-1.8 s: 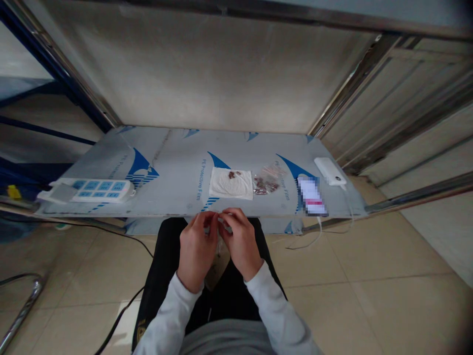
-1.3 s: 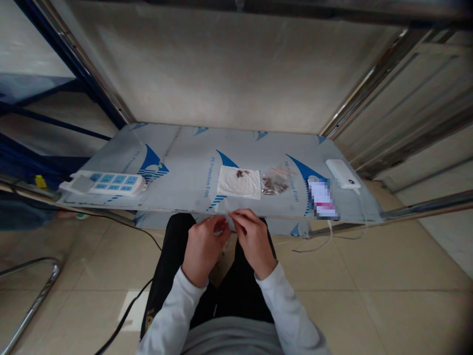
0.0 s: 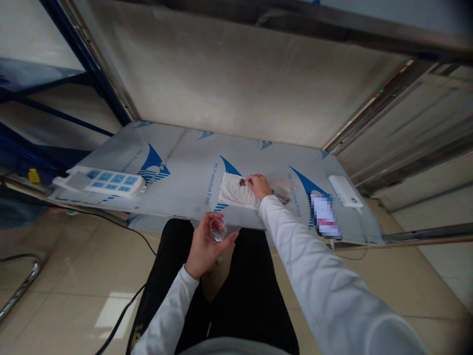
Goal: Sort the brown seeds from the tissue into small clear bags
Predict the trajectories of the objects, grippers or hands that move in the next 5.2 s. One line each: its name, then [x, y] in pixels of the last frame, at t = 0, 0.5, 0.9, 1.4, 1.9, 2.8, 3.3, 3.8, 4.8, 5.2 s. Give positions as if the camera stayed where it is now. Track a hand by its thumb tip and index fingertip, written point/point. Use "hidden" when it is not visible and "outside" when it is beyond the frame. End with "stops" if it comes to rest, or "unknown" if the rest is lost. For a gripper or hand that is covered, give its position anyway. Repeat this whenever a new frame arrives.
small clear zip bag: [218, 230] [229, 214] [218, 219] [206, 219] [210, 214] [229, 202] [224, 207] [223, 208] [229, 212] [228, 222]
clump of brown seeds: [242, 182] [242, 182] [242, 182] [243, 184] [244, 182] [231, 197] hidden hidden hidden hidden
left hand: [234, 233]/[221, 220] [239, 216]/[231, 205] [230, 217]/[222, 210] [217, 214]/[208, 208] [222, 211]/[213, 204] [237, 203]/[232, 194] [233, 206]/[225, 198] [231, 207]/[224, 199] [241, 210]/[228, 203] [217, 199]/[229, 194]
right hand: [249, 182]/[246, 182] [238, 208]/[235, 204] [245, 182]/[244, 189] [243, 184]/[239, 183] [245, 183]/[240, 183] [232, 199]/[229, 198] [249, 187]/[249, 183] [240, 191]/[240, 190] [254, 233]/[248, 231] [234, 210]/[234, 207]

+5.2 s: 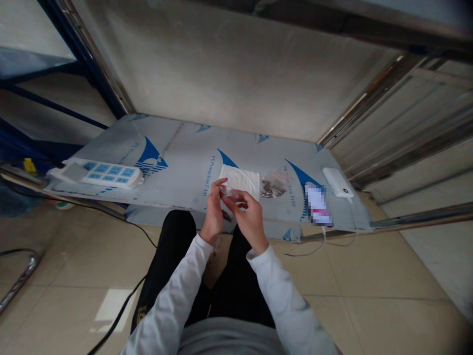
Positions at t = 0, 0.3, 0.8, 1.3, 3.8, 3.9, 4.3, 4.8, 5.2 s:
small clear zip bag: [227, 209] [233, 200] [234, 201] [239, 206] hidden hidden hidden hidden hidden
bunch of small clear bags of seeds: [274, 185] [274, 185] [274, 185] [274, 185] hidden hidden [280, 186] [252, 160] [193, 162]
left hand: [216, 187]/[227, 182] [226, 186]/[227, 188] [233, 190]/[232, 192] [240, 197]/[238, 198] [214, 186]/[217, 189] [215, 185]/[217, 188] [213, 185]/[216, 188] [190, 186]/[197, 190] [162, 194]/[171, 197]
right hand: [232, 197]/[232, 195] [240, 191]/[237, 191] [241, 192]/[242, 193] [242, 196]/[243, 202] unknown

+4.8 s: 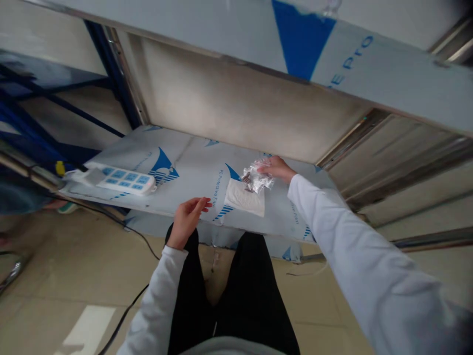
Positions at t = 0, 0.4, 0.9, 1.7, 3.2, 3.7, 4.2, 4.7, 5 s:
bunch of small clear bags of seeds: [258, 177] [203, 174] [200, 181] stops
small clear zip bag: hidden hidden hidden hidden [235, 222] [234, 241] [239, 262] [227, 254] [239, 257]
left hand: [208, 198]/[211, 202] [180, 204]/[185, 207] [205, 199]/[203, 188] [198, 198]/[197, 184] [238, 214]/[231, 213] [228, 230]/[225, 228] [245, 255]/[237, 250] [234, 260]/[231, 260] [242, 263]/[238, 266]
right hand: [257, 170]/[260, 167] [192, 181]/[194, 177] [229, 210]/[228, 202] [246, 223]/[240, 217] [239, 227]/[236, 223] [248, 238]/[241, 233] [245, 252]/[234, 256] [235, 264]/[225, 263] [243, 268]/[236, 265]

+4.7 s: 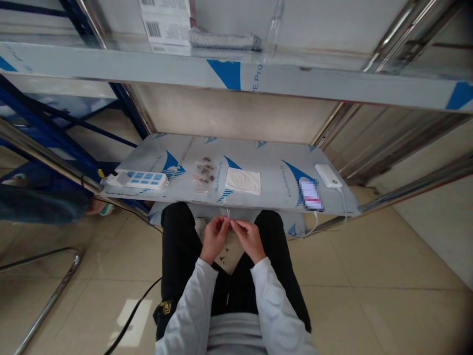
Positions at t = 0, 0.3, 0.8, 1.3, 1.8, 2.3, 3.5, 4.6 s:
small clear zip bag: [226, 216] [234, 217] [243, 213] [247, 215] [249, 208] [245, 206] [242, 175] [266, 178]
left hand: [231, 219]/[230, 221] [235, 218]/[234, 223] [244, 211]/[243, 216] [240, 218]/[240, 222] [245, 204]/[243, 211] [241, 196]/[239, 202] [192, 210]/[171, 204] [198, 188]/[192, 186]
right hand: [232, 221]/[226, 223] [237, 222]/[233, 222] [246, 217]/[245, 221] [254, 215]/[252, 219] [243, 227]/[249, 191] [237, 215]/[243, 194] [247, 181]/[243, 175] [261, 175]/[271, 167]

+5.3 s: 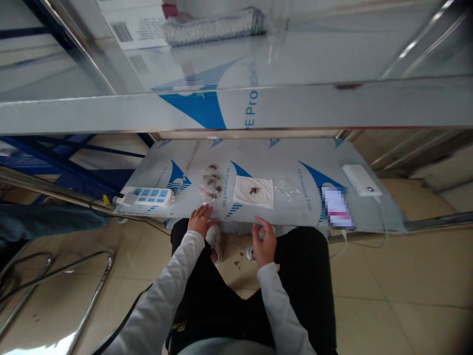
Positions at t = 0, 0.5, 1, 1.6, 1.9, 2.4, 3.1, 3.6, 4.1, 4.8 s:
small clear zip bag: [206, 205] [242, 205] [251, 195] [253, 204] [253, 204] [258, 194] [253, 185] [289, 188] hidden hidden
small clear zip bag: hidden hidden hidden hidden hidden hidden hidden [202, 188] [249, 203] [252, 209]
left hand: [215, 220]/[216, 210] [236, 203]/[236, 202] [253, 189]/[253, 194] [248, 203]/[248, 205] [250, 201]/[249, 203] [242, 192]/[241, 198] [206, 199]/[211, 191] [207, 192]/[211, 189] [246, 202]/[245, 202] [253, 202]/[251, 205]
right hand: [256, 225]/[255, 220] [250, 206]/[245, 205] [252, 194]/[252, 192] [259, 204]/[259, 206] [250, 213]/[250, 192] [252, 201]/[255, 191] [254, 183]/[251, 185] [281, 188]/[293, 177] [251, 205]/[246, 201] [253, 207]/[250, 205]

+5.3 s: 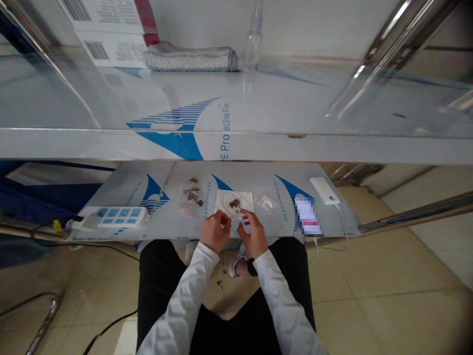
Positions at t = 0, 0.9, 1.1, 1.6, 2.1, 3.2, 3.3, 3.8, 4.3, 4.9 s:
small clear zip bag: [239, 219] [239, 199] [236, 197] [255, 196] [265, 201] hidden hidden hidden hidden hidden
small clear zip bag: hidden hidden hidden hidden [179, 183] [236, 206] [236, 205] [238, 211] [233, 197] [239, 191]
left hand: [229, 220]/[229, 222] [192, 210]/[194, 206] [187, 206]/[189, 195] [185, 197]/[190, 186] [175, 183]/[177, 183] [232, 210]/[230, 212] [230, 208]/[229, 208] [233, 205]/[236, 205] [204, 197]/[205, 196] [191, 206]/[191, 207]
right hand: [242, 224]/[239, 211] [239, 205]/[238, 199] [238, 200]/[235, 200] [254, 200]/[255, 188] [260, 202]/[275, 191] [243, 207]/[242, 208] [241, 209]/[240, 206] [233, 215]/[235, 202] [235, 202]/[232, 196] [243, 196]/[241, 184]

